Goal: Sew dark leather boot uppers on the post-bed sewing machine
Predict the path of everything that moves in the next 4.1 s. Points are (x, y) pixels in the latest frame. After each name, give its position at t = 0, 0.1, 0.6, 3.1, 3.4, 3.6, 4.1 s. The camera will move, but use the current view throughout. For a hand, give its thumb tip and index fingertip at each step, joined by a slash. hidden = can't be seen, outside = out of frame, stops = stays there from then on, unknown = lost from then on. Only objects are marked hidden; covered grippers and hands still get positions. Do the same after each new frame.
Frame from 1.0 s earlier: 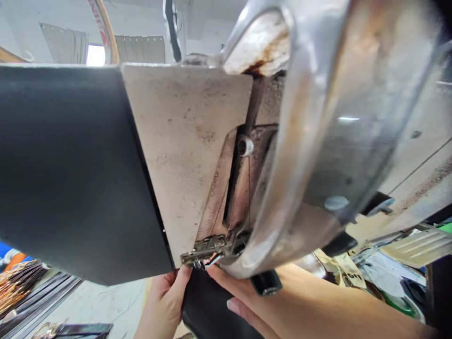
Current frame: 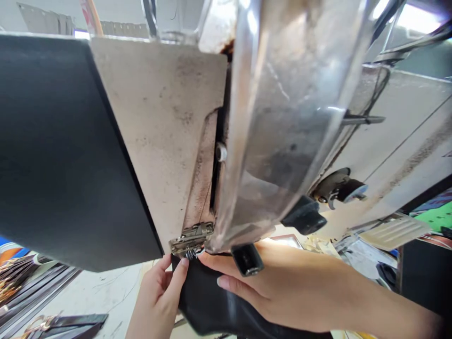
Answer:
black leather boot upper: (209, 303) (209, 305) (202, 308) (192, 305) (194, 298) stops
left hand: (189, 258)/(190, 266) (189, 256)/(189, 265) (196, 264)/(184, 275) (192, 273)/(182, 277) (191, 261)/(177, 289) stops
right hand: (226, 278)/(200, 257) (225, 281)/(200, 259) (221, 289)/(196, 265) outside outside/(203, 335) outside/(197, 336) outside/(192, 334)

